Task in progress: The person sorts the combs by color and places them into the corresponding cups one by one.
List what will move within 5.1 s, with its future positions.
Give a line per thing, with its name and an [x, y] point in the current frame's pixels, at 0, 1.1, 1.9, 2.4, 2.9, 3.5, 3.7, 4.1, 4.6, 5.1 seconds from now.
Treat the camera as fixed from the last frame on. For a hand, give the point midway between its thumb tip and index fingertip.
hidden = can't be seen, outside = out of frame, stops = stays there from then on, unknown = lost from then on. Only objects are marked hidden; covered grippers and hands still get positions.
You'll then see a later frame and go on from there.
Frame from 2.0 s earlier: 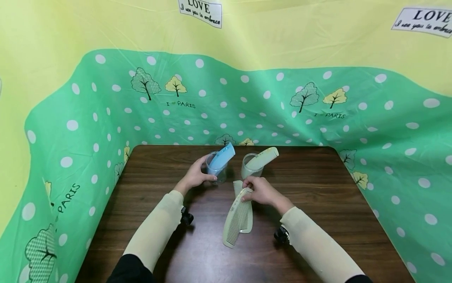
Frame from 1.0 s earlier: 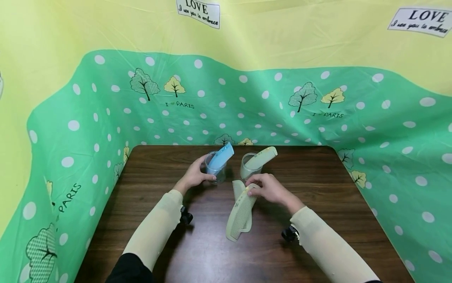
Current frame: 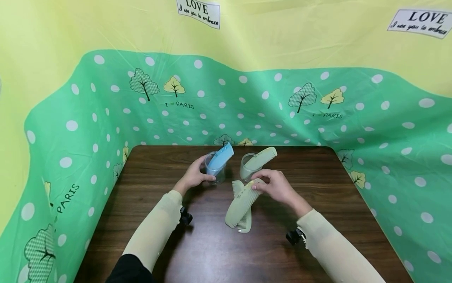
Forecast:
pale green comb: [243, 203] [253, 178] [265, 161] [270, 156] [270, 157] [266, 159] [263, 160] [260, 161] stops
right hand: [259, 185] [276, 164] [292, 151] [297, 148] [297, 149] [289, 150] [286, 150] [281, 147] [277, 147] [276, 148]

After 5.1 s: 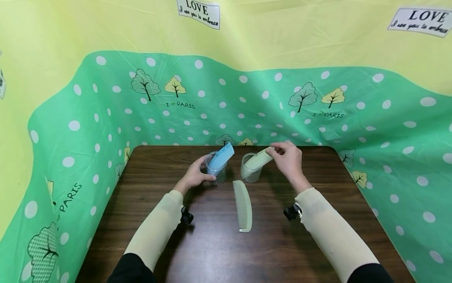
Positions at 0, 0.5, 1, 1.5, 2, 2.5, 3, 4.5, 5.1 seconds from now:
right hand: [276, 147] [271, 151] [260, 161] [252, 173] [245, 181] [242, 186] [241, 189] [240, 192] [246, 186]

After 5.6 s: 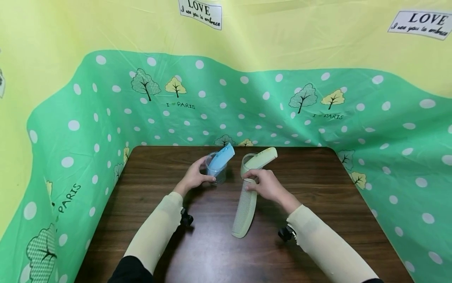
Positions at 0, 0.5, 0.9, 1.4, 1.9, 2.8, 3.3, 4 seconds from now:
pale green comb: [246, 208] [250, 200] [254, 188] [261, 175] [267, 166] [270, 158] [266, 158] [261, 159]
right hand: [251, 183] [260, 176] [270, 166] [283, 155] [291, 147] [295, 143] [287, 143] [281, 142]

